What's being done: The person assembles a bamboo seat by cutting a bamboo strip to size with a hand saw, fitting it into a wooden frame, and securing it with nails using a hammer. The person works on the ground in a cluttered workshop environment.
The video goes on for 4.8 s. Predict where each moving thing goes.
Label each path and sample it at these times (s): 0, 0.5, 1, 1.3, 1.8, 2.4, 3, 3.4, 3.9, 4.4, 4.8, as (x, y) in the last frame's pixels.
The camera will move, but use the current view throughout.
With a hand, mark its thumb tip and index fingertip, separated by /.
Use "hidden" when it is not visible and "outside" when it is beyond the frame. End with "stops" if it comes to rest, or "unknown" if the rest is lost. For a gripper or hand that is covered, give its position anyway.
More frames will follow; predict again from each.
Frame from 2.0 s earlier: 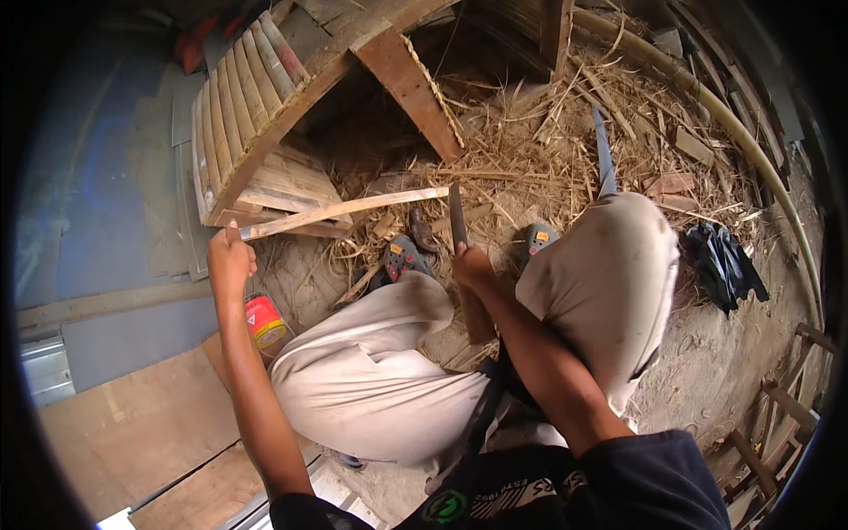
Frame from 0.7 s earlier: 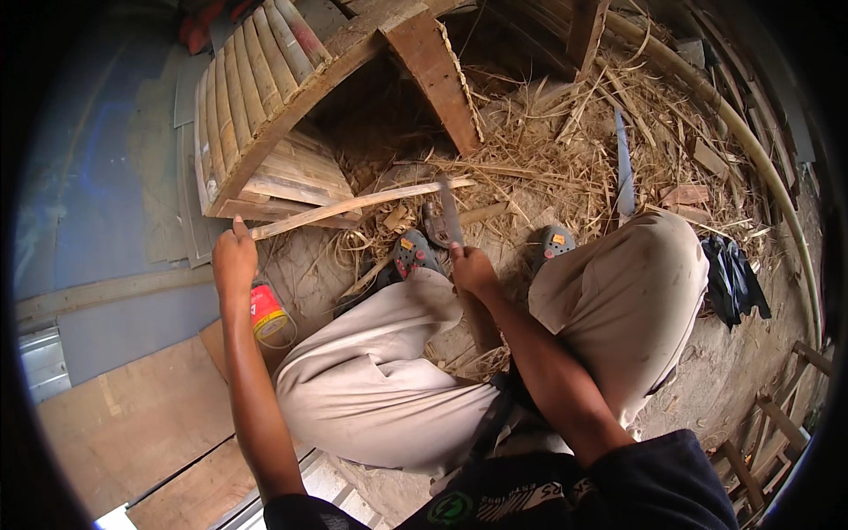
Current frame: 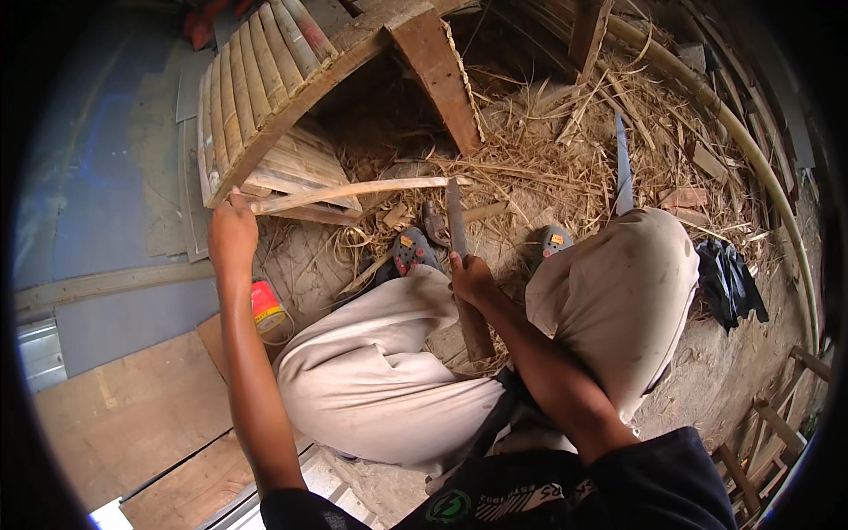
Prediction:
machete with wooden handle: (462, 265) (460, 258) (453, 266) (451, 263) (456, 258) (427, 268) (445, 261) (445, 262) (423, 268) (420, 264) (420, 260)
left hand: (236, 189)/(244, 213) (239, 183)/(245, 199) (237, 199)/(245, 211) (238, 206)/(246, 215) (237, 215)/(248, 219) (238, 208)/(249, 210) (236, 214)/(248, 224) (237, 217)/(246, 225) (235, 220)/(246, 229) (233, 204)/(240, 213) (235, 201)/(243, 211)
right hand: (452, 251)/(454, 272) (450, 241)/(455, 262) (442, 250)/(447, 269) (441, 247)/(447, 264) (432, 250)/(442, 268) (424, 262)/(435, 277) (432, 250)/(436, 267) (430, 251)/(435, 269) (414, 265)/(422, 276) (418, 258)/(428, 273) (416, 253)/(422, 273)

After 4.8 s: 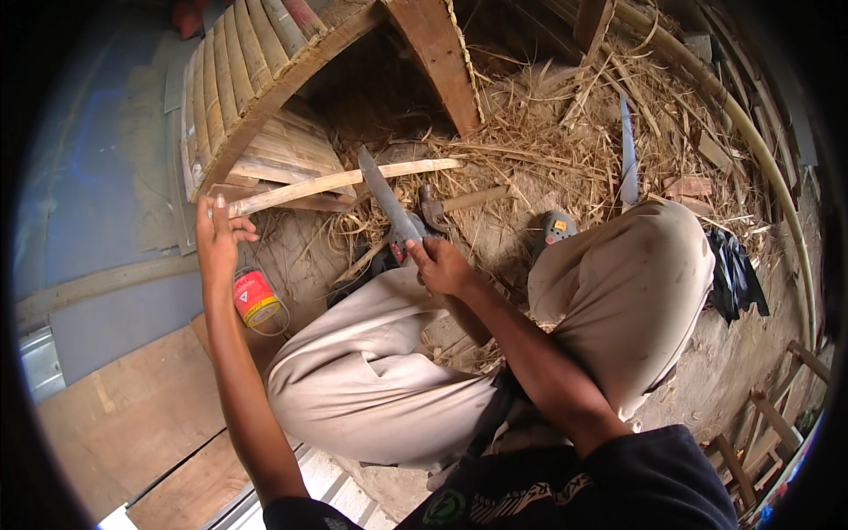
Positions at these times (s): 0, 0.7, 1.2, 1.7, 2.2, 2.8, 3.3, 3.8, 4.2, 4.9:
bamboo strip: (337, 180) (327, 172) (330, 183) (333, 196) (332, 192) (331, 192) (327, 193) (329, 196) (334, 187) (339, 169)
machete with wooden handle: (417, 248) (426, 248) (411, 255) (444, 251) (405, 263) (436, 252) (393, 268) (427, 255) (463, 238) (530, 219)
left hand: (220, 194)/(229, 204) (216, 178)/(226, 187) (216, 201)/(227, 216) (221, 225)/(236, 247) (221, 220)/(234, 239) (223, 217)/(232, 233) (224, 217)/(231, 233) (223, 219)/(231, 235) (230, 200)/(236, 219) (255, 150)/(249, 165)
right hand: (414, 240)/(420, 260) (421, 244)/(425, 258) (412, 251)/(423, 262) (427, 245)/(432, 262) (408, 257)/(422, 263) (419, 246)/(425, 261) (394, 268)/(405, 274) (414, 246)/(418, 263) (462, 236)/(465, 237) (519, 218)/(529, 220)

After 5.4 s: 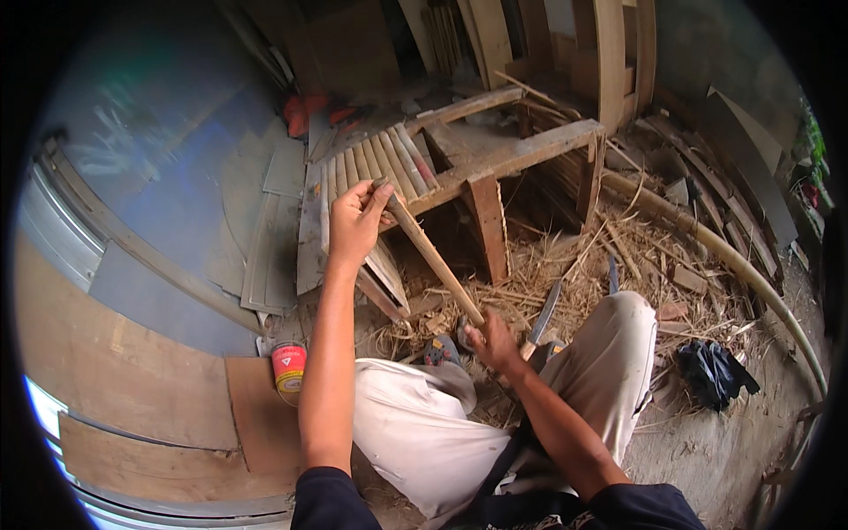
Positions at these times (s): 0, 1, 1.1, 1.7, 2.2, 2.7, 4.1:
bamboo strip: (427, 249) (436, 151) (433, 141) (430, 154) (437, 169) (438, 173) (478, 156)
left hand: (390, 186)/(393, 192) (444, 212)/(440, 225) (446, 216)/(439, 229) (441, 241)/(433, 249) (444, 209)/(433, 210) (459, 201)/(466, 218) (395, 209)/(386, 200)
right hand: (472, 326)/(485, 310) (460, 186)/(458, 178) (453, 176)/(453, 170) (436, 171)/(449, 170) (439, 175)/(443, 179) (447, 171)/(443, 167) (486, 179)/(490, 168)

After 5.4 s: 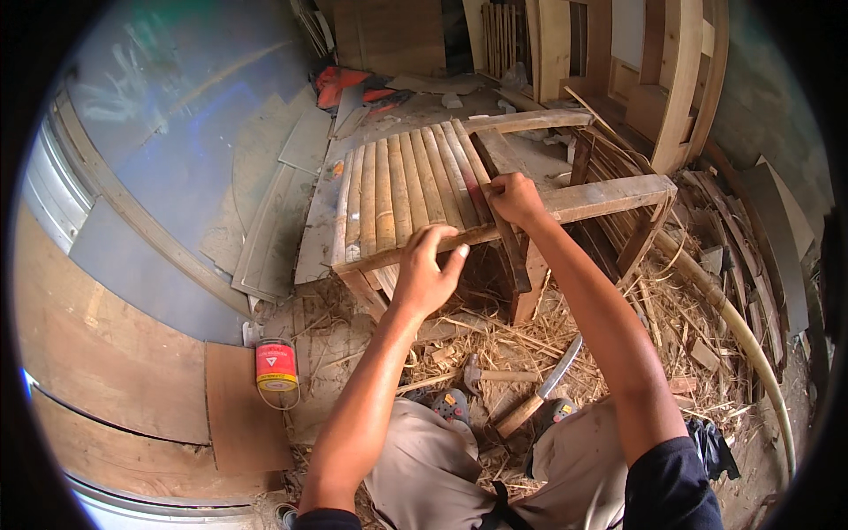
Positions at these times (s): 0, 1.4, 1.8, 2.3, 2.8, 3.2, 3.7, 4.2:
bamboo strip: (493, 199) (491, 202) (490, 205) (488, 202) (485, 204) (495, 208) (505, 206) (506, 171)
left hand: (468, 250)/(456, 233) (507, 301)/(501, 255) (487, 259)/(478, 238) (468, 250)/(446, 211) (487, 245)/(466, 211) (503, 240)/(508, 245) (482, 252)/(495, 258) (471, 283)/(483, 278)
right hand: (489, 189)/(490, 189) (489, 201)/(488, 194) (486, 197)/(488, 197) (486, 194)/(490, 199) (484, 192)/(488, 198) (539, 153)/(540, 160) (577, 288)/(585, 294) (519, 397)/(544, 396)

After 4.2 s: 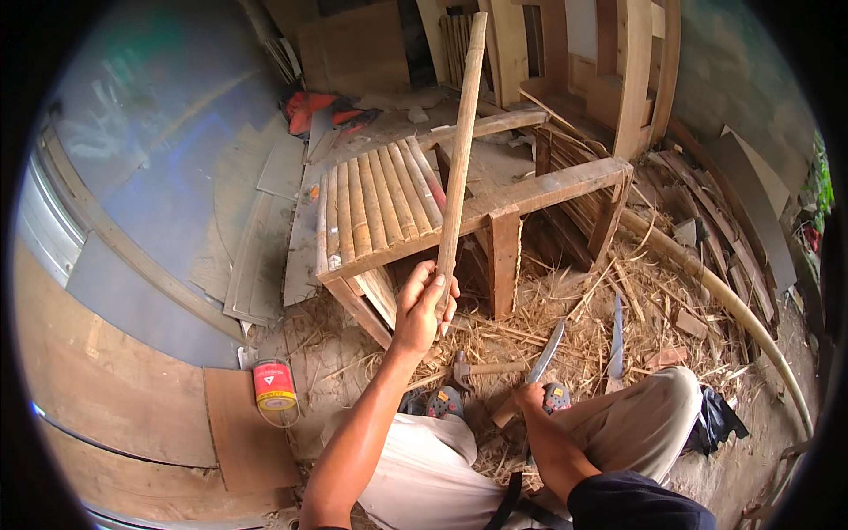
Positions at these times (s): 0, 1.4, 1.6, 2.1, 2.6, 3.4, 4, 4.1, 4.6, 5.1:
bamboo strip: (460, 172) (339, 227) (323, 219) (333, 200) (325, 245) (356, 240) (358, 256) (360, 250) (342, 233) (321, 235)
machete with wooden handle: (531, 380) (550, 279) (549, 282) (502, 274) (433, 259) (464, 261) (458, 261) (482, 254) (486, 264) (446, 286)
left hand: (440, 274)/(451, 269) (339, 218)/(368, 200) (185, 199)/(251, 191) (187, 224)/(287, 204) (195, 287)/(287, 253) (227, 277)/(325, 249) (202, 336)/(297, 280) (198, 333)/(296, 275) (185, 287)/(272, 255) (199, 282)/(249, 242)
right hand: (512, 389)/(536, 385) (510, 281)/(522, 277) (518, 280)/(528, 280) (479, 298)/(491, 291) (430, 305)/(443, 287) (457, 313)/(472, 298) (457, 311)/(472, 296) (475, 296)/(488, 287) (480, 302)/(492, 298) (458, 325)/(469, 311)

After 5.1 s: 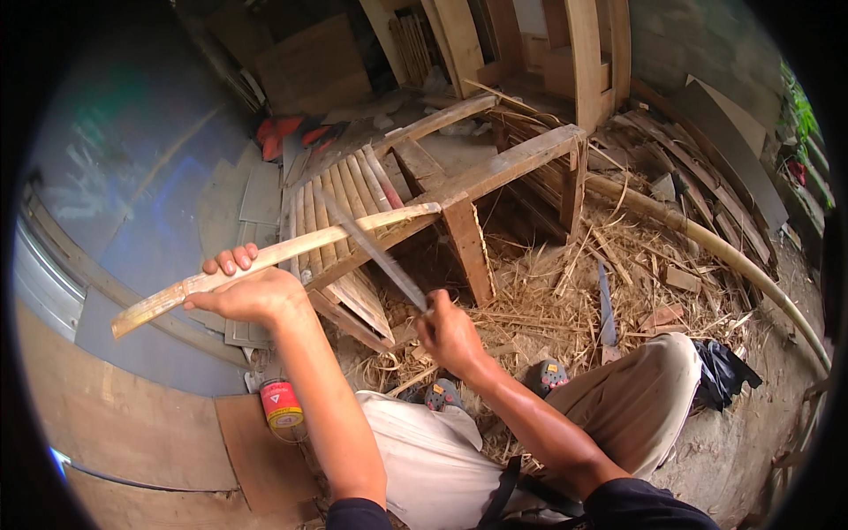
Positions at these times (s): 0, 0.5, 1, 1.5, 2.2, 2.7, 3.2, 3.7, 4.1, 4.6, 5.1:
bamboo strip: (276, 254) (262, 263) (316, 284) (359, 287) (361, 204) (394, 180) (410, 197) (405, 196) (409, 203) (414, 208) (414, 208)
machete with wooden handle: (403, 281) (452, 276) (547, 353) (516, 357) stops
left hand: (182, 310)/(217, 271) (195, 304)/(221, 278) (225, 274)/(254, 254) (292, 245)/(314, 233) (345, 214)/(349, 210) (370, 238)/(370, 234) (395, 230)/(391, 222) (418, 221)/(416, 201) (411, 221)/(416, 204) (408, 251)/(409, 219) (410, 350)/(410, 343)
right hand: (427, 316)/(436, 301) (455, 311)/(465, 300) (533, 355)/(548, 353) (444, 304)/(436, 312) (441, 287)/(441, 282) (424, 217)/(425, 210) (435, 229)/(440, 229) (429, 237)/(436, 236) (434, 222)/(433, 230) (485, 232)/(488, 231) (525, 341)/(523, 337)

